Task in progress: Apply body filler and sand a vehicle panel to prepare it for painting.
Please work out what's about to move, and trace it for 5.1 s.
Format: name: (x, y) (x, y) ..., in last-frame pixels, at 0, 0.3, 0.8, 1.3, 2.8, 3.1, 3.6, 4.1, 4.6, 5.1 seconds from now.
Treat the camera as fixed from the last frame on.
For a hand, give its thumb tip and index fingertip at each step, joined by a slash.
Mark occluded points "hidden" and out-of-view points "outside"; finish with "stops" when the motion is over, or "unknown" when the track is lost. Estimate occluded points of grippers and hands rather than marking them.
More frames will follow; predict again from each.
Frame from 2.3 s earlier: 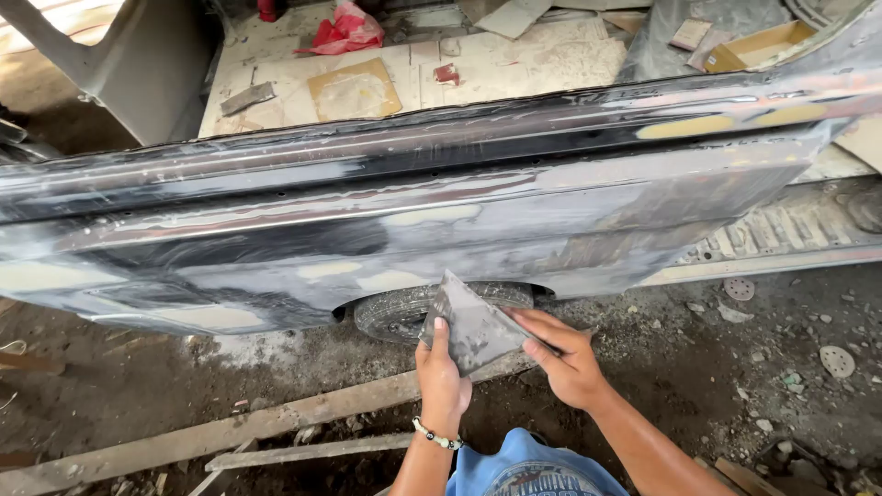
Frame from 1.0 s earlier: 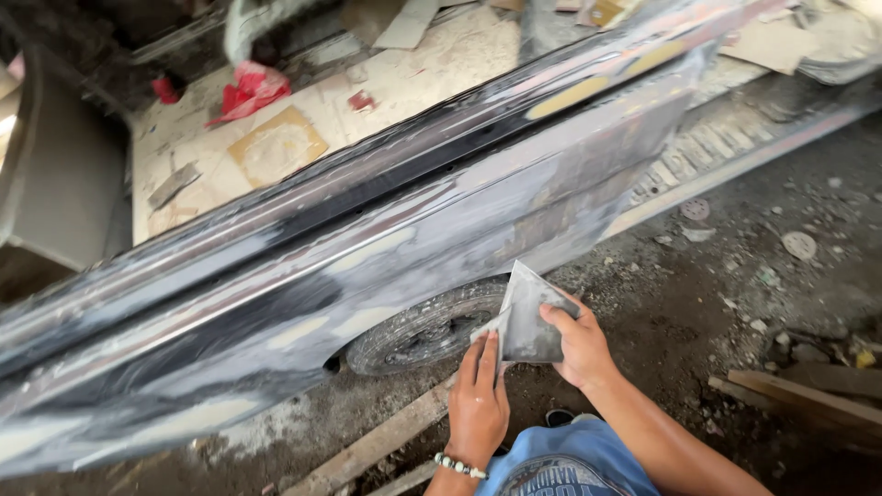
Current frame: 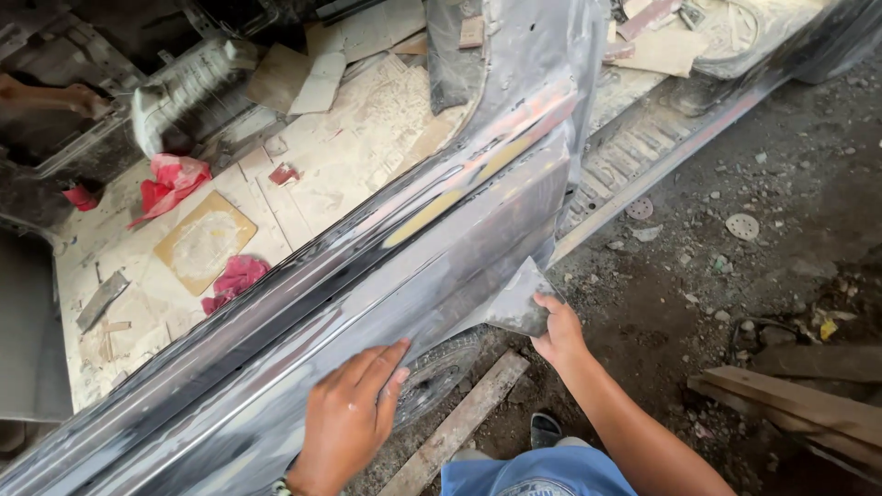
grey metal filler spreader: (420, 335) (465, 249) (527, 147) hidden (528, 228) (529, 226) (548, 198) (548, 215) (549, 214) (551, 207)
grey metal filler spreader: (517, 302) (531, 278) (558, 263) (560, 258) (574, 225) (575, 218) (581, 227) (571, 273) (556, 267) (554, 259)
left hand: (403, 374)/(403, 342) (434, 284)/(450, 246) (506, 151)/(516, 147) (573, 136)/(630, 74) (502, 251)/(516, 234) (503, 251)/(518, 234) (521, 209)/(540, 194) (522, 222)/(536, 207) (527, 226)/(540, 211) (527, 219)/(543, 203)
right hand: (538, 295)/(535, 290) (554, 277)/(552, 273) (576, 262)/(579, 263) (572, 256)/(572, 252) (579, 227)/(576, 214) (582, 219)/(582, 205) (598, 234)/(597, 217) (585, 279)/(585, 265) (569, 270)/(573, 261) (565, 263)/(566, 250)

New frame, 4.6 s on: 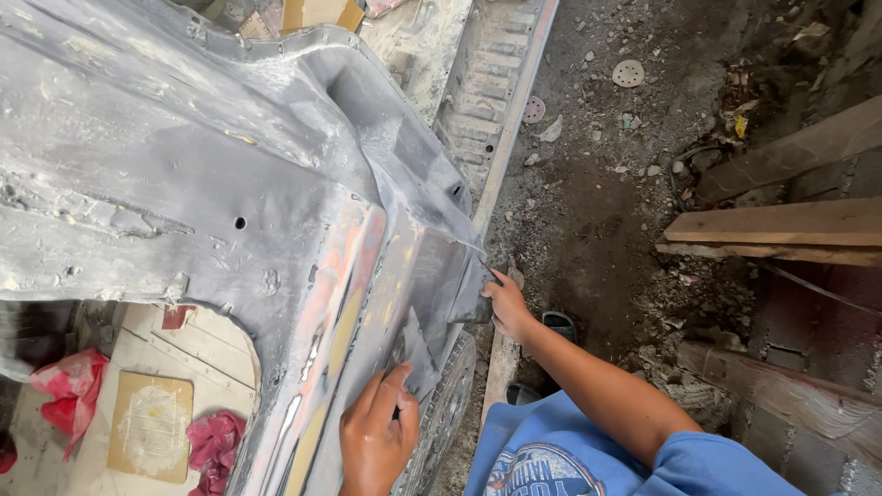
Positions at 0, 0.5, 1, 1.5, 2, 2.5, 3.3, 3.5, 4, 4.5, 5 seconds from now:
grey metal filler spreader: (415, 355) (412, 350) (410, 353) (402, 390) (409, 423) (412, 424) (414, 432) (413, 430) (409, 432) (395, 443) (390, 456)
grey metal filler spreader: (471, 291) (464, 290) (453, 300) (478, 319) (481, 340) (461, 381) (459, 376) (455, 378) (441, 395) (422, 455) (466, 399)
left hand: (402, 389)/(403, 365) (397, 383)/(400, 360) (395, 384)/(398, 360) (386, 426)/(389, 402) (395, 464)/(400, 441) (397, 465)/(402, 440) (395, 467)/(400, 443) (394, 467)/(399, 442) (388, 466)/(393, 441) (368, 471)/(375, 449) (364, 480)/(369, 459)
right hand: (484, 290)/(483, 269) (476, 291)/(470, 271) (461, 302)/(455, 275) (497, 319)/(488, 286) (493, 340)/(491, 312) (468, 379)/(464, 357) (450, 394)/(447, 370) (445, 395)/(444, 372) (429, 415)/(429, 383) (426, 441)/(419, 404) (479, 403)/(474, 368)

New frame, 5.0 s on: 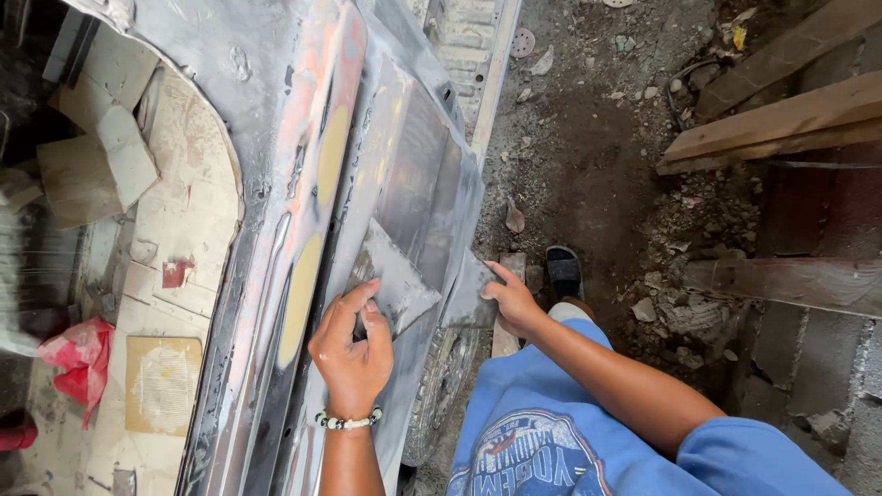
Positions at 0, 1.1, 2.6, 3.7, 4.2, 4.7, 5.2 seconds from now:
grey metal filler spreader: (391, 282) (400, 273) (383, 276) (391, 275) (388, 278) (386, 317) (444, 373)
grey metal filler spreader: (471, 292) (464, 270) (469, 266) (460, 239) (446, 241) (480, 264) (525, 315)
left hand: (366, 306)/(370, 282) (376, 303)/(379, 277) (356, 305)/(359, 280) (369, 305)/(371, 282) (365, 307)/(368, 284) (359, 345)/(359, 322) (430, 378)/(417, 367)
right hand: (485, 292)/(478, 263) (467, 264)/(460, 247) (482, 264)/(473, 238) (457, 238)/(453, 220) (448, 248)/(441, 222) (500, 266)/(484, 232) (550, 318)/(528, 276)

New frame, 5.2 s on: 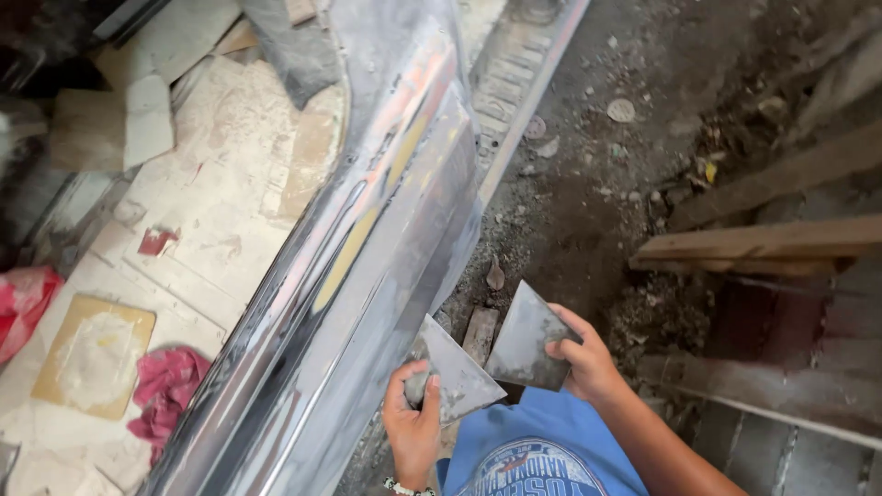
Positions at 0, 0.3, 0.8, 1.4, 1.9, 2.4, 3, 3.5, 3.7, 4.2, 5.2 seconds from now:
grey metal filler spreader: (449, 373) (434, 392) (387, 402) (326, 379) (319, 391) (316, 402) (338, 422) (456, 426) (468, 424) (472, 420) (449, 422)
grey metal filler spreader: (529, 342) (517, 336) (460, 307) (437, 304) (433, 309) (418, 318) (458, 345) (526, 375) (532, 389) (539, 412) (490, 387)
left hand: (435, 375)/(425, 362) (423, 398)/(388, 378) (370, 420)/(353, 398) (309, 396)/(295, 374) (304, 412)/(291, 388) (302, 424)/(290, 400) (324, 429)/(305, 409) (435, 430)/(415, 419) (448, 427)/(428, 418) (455, 424)/(433, 416) (468, 440)/(453, 432)
right hand: (552, 348)/(538, 309) (537, 337)/(521, 304) (468, 304)/(460, 285) (446, 301)/(446, 283) (441, 304)/(442, 283) (428, 312)/(429, 287) (479, 347)/(467, 308) (547, 381)/(524, 344) (555, 399)/(528, 368) (558, 424)/(525, 403) (501, 387)/(479, 362)

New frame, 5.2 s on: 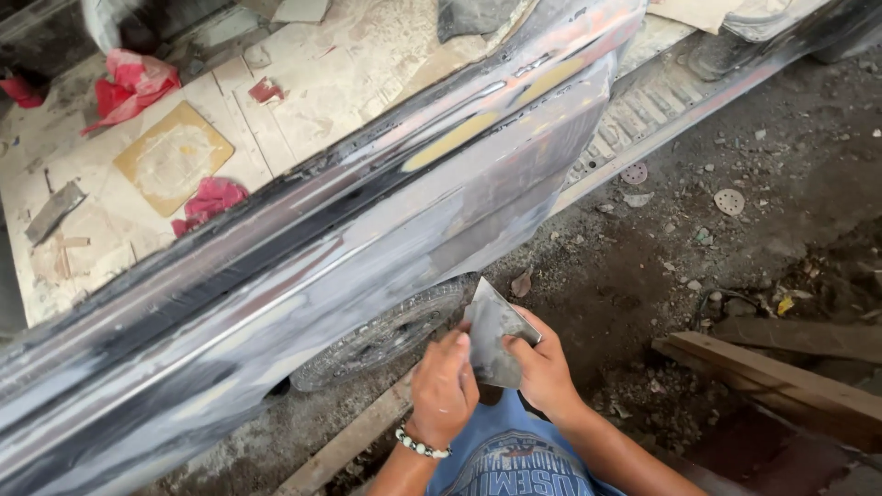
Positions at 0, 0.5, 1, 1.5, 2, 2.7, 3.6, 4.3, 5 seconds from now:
grey metal filler spreader: (456, 328) (374, 260) hidden hidden hidden (366, 210) stops
grey metal filler spreader: (496, 335) (479, 260) (463, 242) (455, 238) (444, 238) (453, 246) (442, 241) (459, 239) (454, 234)
left hand: (462, 355)/(458, 334) (357, 286)/(355, 257) (338, 231)/(346, 204) (336, 229)/(343, 204) (331, 244)/(336, 220) (332, 230)/(338, 204) stops
right hand: (506, 340)/(498, 310) (499, 261)/(498, 239) (481, 239)/(481, 227) (469, 242)/(472, 224) (456, 240)/(468, 218) (469, 252)/(480, 224) (452, 242)/(462, 225) (476, 242)/(484, 221) (466, 231)/(475, 213)

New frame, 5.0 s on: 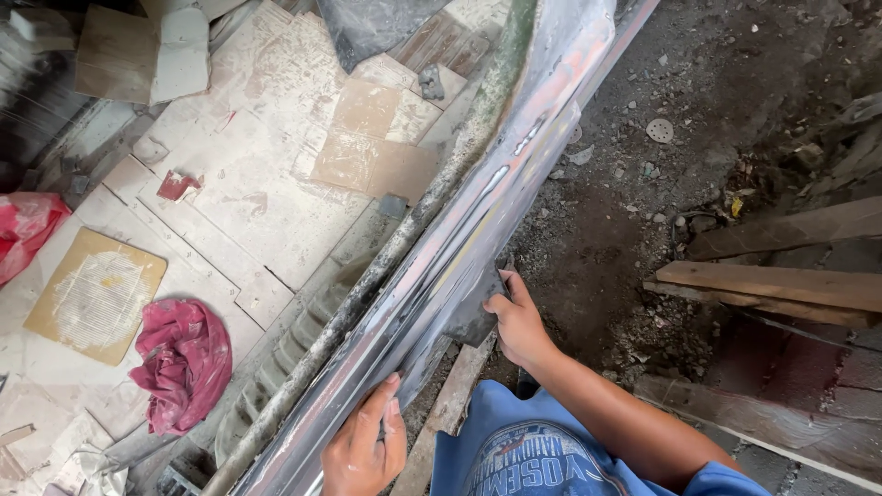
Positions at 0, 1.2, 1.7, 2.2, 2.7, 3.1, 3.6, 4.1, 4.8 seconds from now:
grey metal filler spreader: (416, 369) (419, 357) (436, 355) (430, 355) (437, 363) (430, 352) (432, 343) stops
grey metal filler spreader: (475, 309) (481, 290) (484, 292) (496, 289) (489, 288) (497, 290) (494, 276) (489, 273) (500, 273)
left hand: (392, 401)/(389, 375) (405, 375)/(401, 352) (409, 383)/(408, 357) (411, 378)/(406, 353) (412, 385)/(409, 361) (408, 374)/(405, 350) (413, 364)/(410, 341) stops
right hand: (489, 303)/(486, 278) (503, 289)/(497, 262) (497, 291)/(495, 262) (516, 288)/(510, 262) (504, 289)/(501, 263) (523, 290)/(510, 252) (514, 274)/(509, 249) (504, 266)/(501, 247) (520, 270)/(513, 249)

